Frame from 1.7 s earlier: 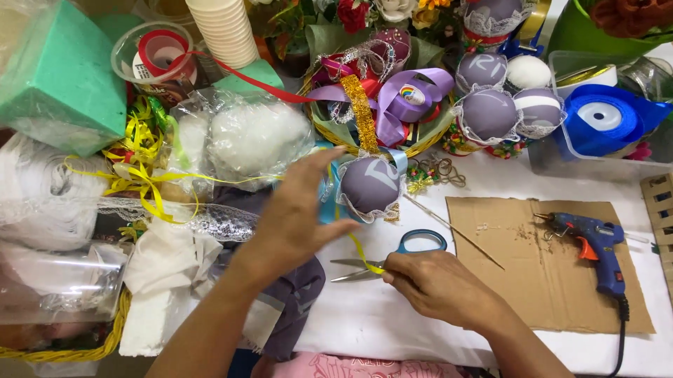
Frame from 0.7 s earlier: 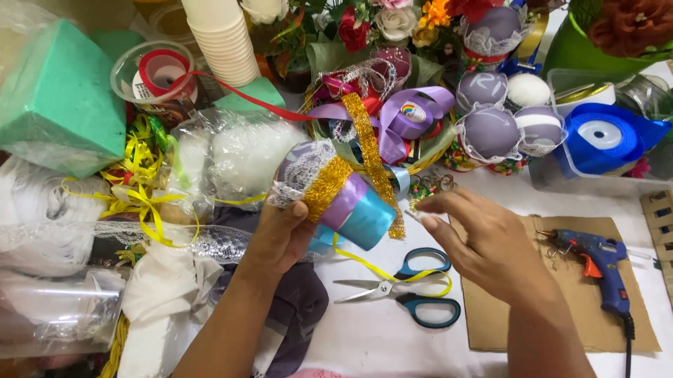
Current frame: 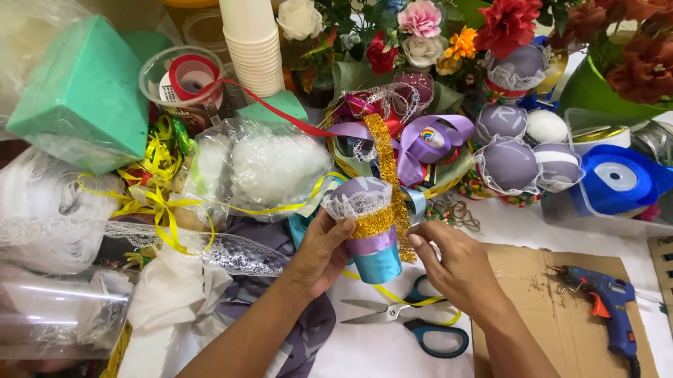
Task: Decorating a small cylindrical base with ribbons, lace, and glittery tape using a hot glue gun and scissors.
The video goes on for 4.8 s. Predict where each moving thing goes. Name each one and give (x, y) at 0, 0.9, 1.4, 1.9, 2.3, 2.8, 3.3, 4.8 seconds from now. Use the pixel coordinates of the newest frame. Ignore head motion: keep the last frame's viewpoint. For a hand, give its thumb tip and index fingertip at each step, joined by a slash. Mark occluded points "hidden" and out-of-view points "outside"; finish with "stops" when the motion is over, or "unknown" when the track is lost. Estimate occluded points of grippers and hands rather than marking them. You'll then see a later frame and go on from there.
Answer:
ribbon-decorated cup with purple ball top: (367, 227) (370, 218) (340, 199) (332, 195) (350, 237) (364, 264) (365, 259) (373, 232)
thin yellow ribbon: (391, 296) (391, 296) (371, 287) (347, 263) (440, 211) (439, 192) (436, 241) (410, 233)
left hand: (352, 222)/(355, 195) (379, 229)/(364, 195) (325, 210)/(333, 188) (322, 204)/(331, 189) (314, 241)/(366, 212) (330, 257)/(386, 240) (338, 253)/(380, 225) (367, 227)/(371, 216)
right hand: (413, 239)/(411, 240) (379, 269)/(402, 205) (374, 297)/(381, 277) (356, 277)/(358, 278) (445, 227)/(435, 224) (481, 185)/(482, 177) (494, 208)/(495, 207) (425, 240)/(416, 236)

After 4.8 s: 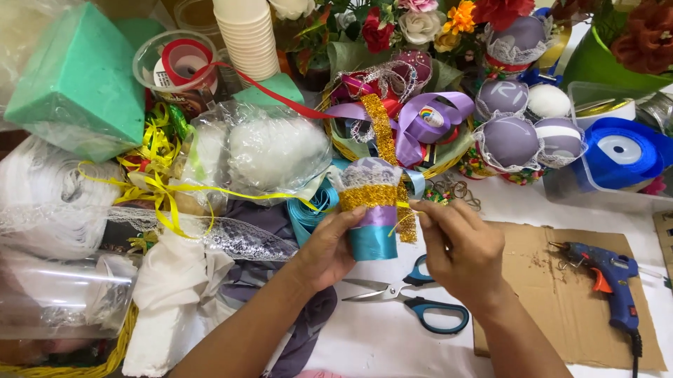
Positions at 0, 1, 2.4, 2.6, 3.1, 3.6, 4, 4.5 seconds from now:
ribbon-decorated cup with purple ball top: (369, 208) (386, 224) (371, 208) (368, 208) (372, 210) (375, 209) stops
thin yellow ribbon: (404, 206) (401, 217) (385, 219) (382, 223) (389, 234) (388, 229) (383, 233) (380, 234)
left hand: (362, 203)/(367, 194) (377, 210)/(396, 219) (372, 213)/(370, 201) (373, 213)/(370, 196) (362, 227)/(371, 203) (357, 213)/(374, 202) (357, 216)/(376, 206) (352, 217)/(378, 207)
right hand: (419, 213)/(410, 209) (426, 217)/(409, 208) (408, 221)/(395, 214) (407, 225)/(393, 219) (413, 225)/(402, 223) (417, 232)/(418, 247) (407, 237)/(409, 248) (407, 234)/(404, 245)

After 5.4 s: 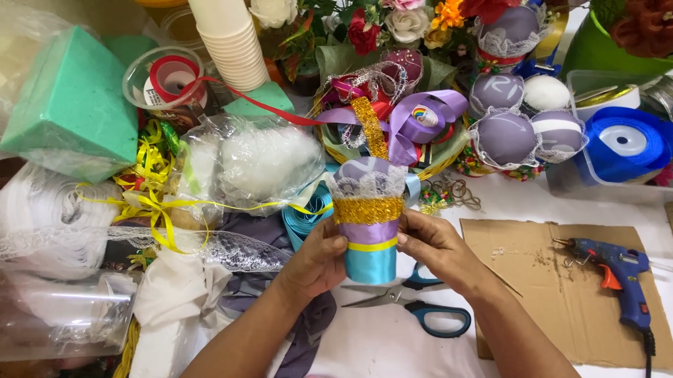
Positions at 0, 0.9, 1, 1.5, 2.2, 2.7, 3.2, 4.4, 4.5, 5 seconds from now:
thin yellow ribbon: (373, 246) (397, 219) (406, 212) (439, 220) stops
blue hot glue gun: (618, 266) (618, 266) (618, 266) (610, 258) (622, 269) (460, 298) (446, 298) (472, 281) (476, 279) (537, 259)
left hand: (348, 237)/(371, 211) (369, 223)/(366, 196) (370, 226)/(366, 197) (364, 235)/(364, 199) (372, 236)/(372, 202) (374, 239)/(374, 204) (376, 239)/(374, 203) (376, 244)/(376, 205) (376, 245)/(375, 204) (364, 238)/(381, 199)
right hand: (392, 233)/(387, 243) (426, 207)/(425, 215) (439, 197)/(438, 207) (625, 265)/(640, 264) (617, 304)/(626, 277) (456, 315)/(461, 292) (446, 310)/(461, 296) (472, 297)/(493, 305) (476, 295)/(485, 302) (526, 278)/(532, 296)

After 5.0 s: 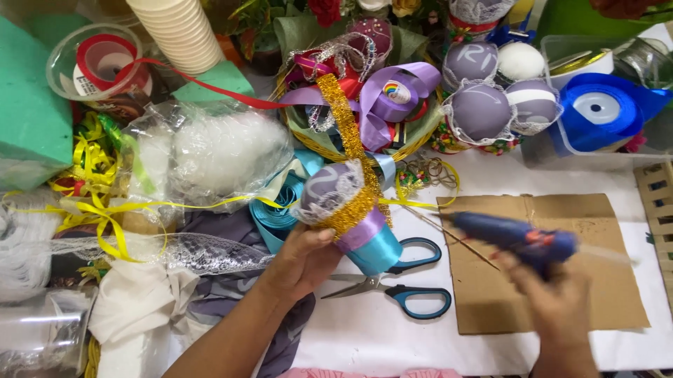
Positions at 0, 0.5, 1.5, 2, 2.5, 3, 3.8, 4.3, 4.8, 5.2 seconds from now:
ribbon-decorated cup with purple ball top: (349, 215) (299, 188) (305, 197) (345, 265) (356, 264) (344, 214) (349, 218) stops
thin yellow ribbon: (419, 205) (419, 205) (404, 207) (408, 212) (415, 252) (400, 210) (362, 246) stops
blue hot glue gun: (513, 237) (600, 234) stops
left hand: (334, 232)/(352, 188) (278, 204)/(302, 169) (280, 206)/(298, 178) (304, 263)/(359, 217) (328, 269)/(363, 223) (333, 214)/(343, 189) (351, 232)/(346, 189) (352, 247)/(352, 192) (359, 253)/(349, 191) (355, 252)/(348, 191)
right hand: (504, 256)/(510, 273) (618, 244)/(631, 251) (419, 171)/(424, 172) (411, 210)/(417, 209) (408, 212)/(381, 217) (426, 217)/(432, 228) (384, 242)/(396, 254) (385, 241)/(395, 253) (388, 237)/(389, 250) (387, 236)/(389, 245)

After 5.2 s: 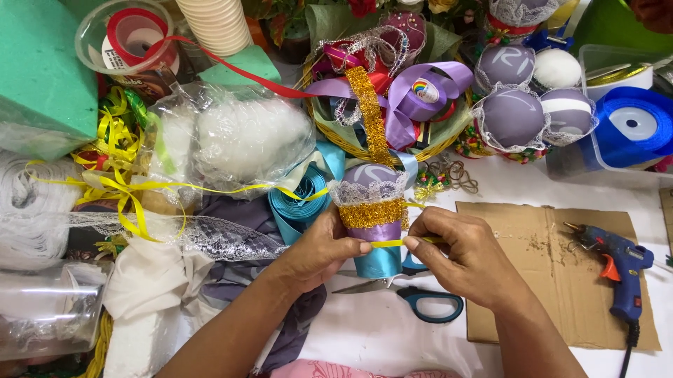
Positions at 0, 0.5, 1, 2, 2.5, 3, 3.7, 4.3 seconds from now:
ribbon-decorated cup with purple ball top: (371, 217) (374, 217) (373, 215) (373, 214) (373, 214) (361, 203) (362, 210) (358, 211)
thin yellow ribbon: (387, 244) (386, 239) (386, 238) (382, 238) (381, 238) (382, 221) (380, 234) (378, 239)
left hand: (376, 250)/(371, 188) (372, 246)/(376, 196) (370, 244)/(377, 197) (363, 243)/(378, 203) (363, 242)/(381, 204) (354, 231)/(365, 185) (360, 243)/(366, 193) (353, 251)/(360, 195)
right hand: (410, 237)/(411, 247) (413, 229)/(411, 240) (414, 228)/(410, 240) (413, 229)/(410, 241) (408, 226)/(399, 235) (438, 216)/(438, 199) (423, 223)/(400, 215) (396, 260)/(374, 210)

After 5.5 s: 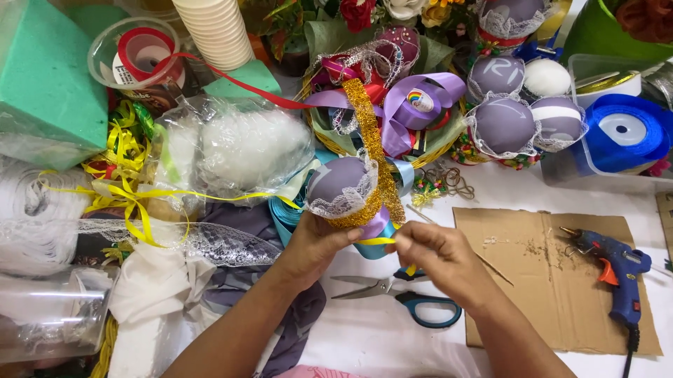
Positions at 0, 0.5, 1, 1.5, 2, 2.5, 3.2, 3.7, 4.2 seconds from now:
ribbon-decorated cup with purple ball top: (353, 204) (354, 203) (359, 208) (362, 206) (347, 198) (350, 207) (355, 214) (354, 217) (363, 222)
left hand: (370, 234)/(359, 187) (367, 233)/(366, 192) (363, 233)/(363, 191) (364, 244)/(361, 193) (347, 220)/(349, 182) (350, 228)/(352, 189) (353, 235)/(353, 190) (352, 243)/(353, 190) (357, 248)/(357, 197)
right hand: (400, 241)/(389, 253) (400, 238)/(408, 243) (406, 232)/(409, 232) (412, 235)/(416, 237) (389, 263)/(392, 263) (401, 260)/(405, 262) (412, 237)/(416, 244) (406, 236)/(412, 244) (407, 235)/(414, 243)

